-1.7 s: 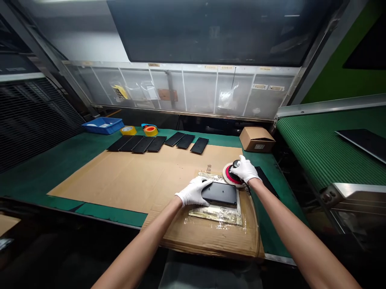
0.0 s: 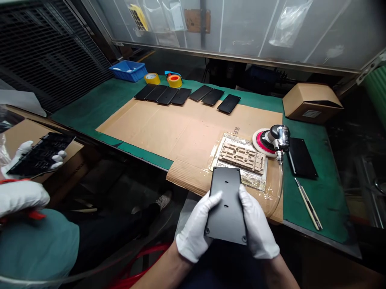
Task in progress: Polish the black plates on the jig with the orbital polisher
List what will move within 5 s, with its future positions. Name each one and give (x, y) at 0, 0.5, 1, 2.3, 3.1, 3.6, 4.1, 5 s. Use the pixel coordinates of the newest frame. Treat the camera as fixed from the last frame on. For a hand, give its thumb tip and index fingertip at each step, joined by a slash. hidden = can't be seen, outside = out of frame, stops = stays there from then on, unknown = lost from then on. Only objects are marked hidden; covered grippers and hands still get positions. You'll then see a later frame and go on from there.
black plate: (226, 205) hidden hidden (157, 132) stops
black plate: hidden hidden hidden (231, 227) (233, 232) (234, 232) (233, 199) (275, 157)
metal trimming knife: (308, 205) (308, 205) (308, 205) (266, 231) (261, 234) (259, 236) (315, 206) hidden
right hand: (239, 186)/(228, 181) outside outside (261, 236)/(257, 216) (259, 244)/(252, 221) (259, 247)/(251, 224) (300, 202)/(302, 189) (268, 132)/(277, 126)

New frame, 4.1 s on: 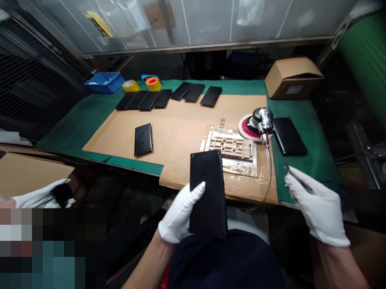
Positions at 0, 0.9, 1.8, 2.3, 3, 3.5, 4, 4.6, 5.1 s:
orbital polisher with red pad: (256, 124) (250, 123) (221, 133) (220, 130) (222, 140) (214, 138) (210, 147) (212, 146) (227, 137)
black plate: (207, 193) (239, 143) (197, 151) stops
metal trimming knife: (300, 181) hidden hidden hidden hidden hidden (274, 158) (274, 158) hidden
left hand: (207, 182)/(211, 178) (236, 153)/(238, 142) (188, 131)/(187, 126) (239, 156)/(237, 147) (191, 131)/(196, 133) (190, 132)/(190, 129) stops
right hand: (287, 181)/(287, 167) (249, 117)/(258, 109) (216, 125)/(219, 121) (217, 124)/(223, 118) (218, 135)/(221, 130) (210, 135)/(213, 132) (206, 137)/(207, 133) (207, 135)/(211, 132) (222, 134)/(227, 130)

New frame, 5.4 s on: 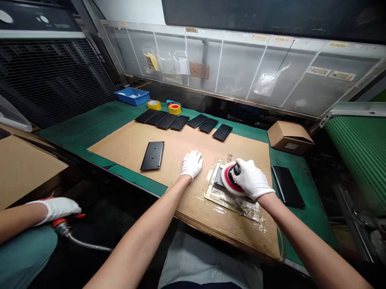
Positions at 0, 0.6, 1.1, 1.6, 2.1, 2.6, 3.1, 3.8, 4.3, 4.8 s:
orbital polisher with red pad: (234, 177) (235, 180) (246, 179) (223, 169) (227, 170) (236, 176) (241, 176) (251, 187) (253, 180) (239, 171)
right hand: (233, 173)/(236, 170) (234, 172)/(238, 169) (244, 173)/(248, 171) (222, 163)/(223, 157) (225, 164)/(227, 159) (236, 168)/(237, 164) (240, 173)/(242, 170) (250, 182)/(253, 177) (252, 174)/(255, 170) (237, 166)/(237, 159)

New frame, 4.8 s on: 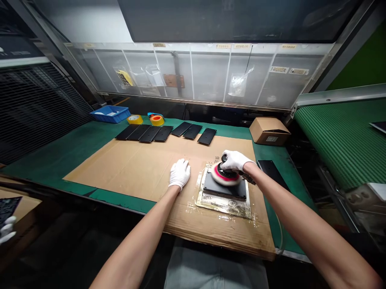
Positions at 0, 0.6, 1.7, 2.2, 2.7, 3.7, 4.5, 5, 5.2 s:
orbital polisher with red pad: (226, 172) (234, 172) (209, 191) (240, 195) (232, 174) (209, 178) (222, 175) (239, 180) (239, 184)
right hand: (223, 168)/(223, 160) (232, 168)/(233, 161) (212, 191)/(207, 179) (240, 193)/(242, 182) (229, 168)/(231, 162) (208, 170)/(209, 165) (220, 169)/(222, 164) (237, 173)/(240, 169) (237, 177)/(242, 171)

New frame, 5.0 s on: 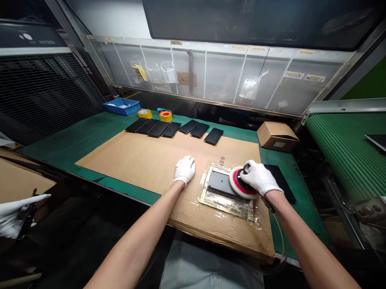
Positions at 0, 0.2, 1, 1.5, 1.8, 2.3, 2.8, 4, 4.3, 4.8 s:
orbital polisher with red pad: (244, 181) (244, 186) (229, 191) (213, 186) (227, 191) (226, 186) (231, 197) (232, 175) (245, 187) (252, 198)
left hand: (194, 164)/(195, 160) (194, 164)/(195, 161) (194, 165)/(194, 161) (194, 165)/(194, 161) (194, 165)/(195, 161) (194, 165)/(194, 162) (194, 165)/(194, 162) (194, 164)/(195, 161) (194, 164)/(195, 161) (216, 190)/(221, 167)
right hand: (242, 174)/(245, 170) (242, 178)/(247, 173) (229, 185)/(231, 179) (214, 181)/(215, 177) (228, 189)/(228, 179) (226, 180)/(229, 176) (233, 195)/(232, 184) (230, 168)/(233, 164) (245, 180)/(249, 173) (253, 191)/(260, 181)

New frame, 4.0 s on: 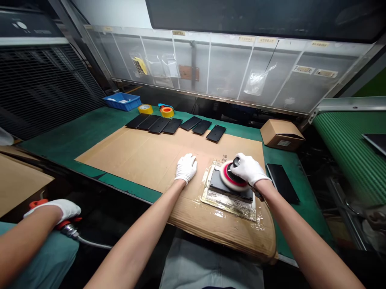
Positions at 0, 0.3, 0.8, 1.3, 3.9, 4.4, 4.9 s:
orbital polisher with red pad: (235, 173) (248, 186) (256, 197) (263, 215) (269, 199) stops
black plate: (228, 185) (228, 185) (229, 183) (240, 182) (160, 168) stops
black plate: (376, 144) (376, 144) (376, 144) (376, 144) (251, 226) (229, 261) (228, 275)
metal trimming knife: (295, 224) (295, 224) (295, 224) (295, 224) (295, 224) (294, 222) (281, 257)
left hand: (195, 162)/(196, 158) (196, 162)/(197, 158) (218, 188)/(223, 165) (225, 190)/(237, 169) unknown
right hand: (233, 166)/(236, 162) (248, 179)/(252, 172) (257, 190)/(264, 180) (265, 212)/(272, 199) (273, 221)/(244, 228) (290, 221)/(286, 216) (274, 263)/(271, 235)

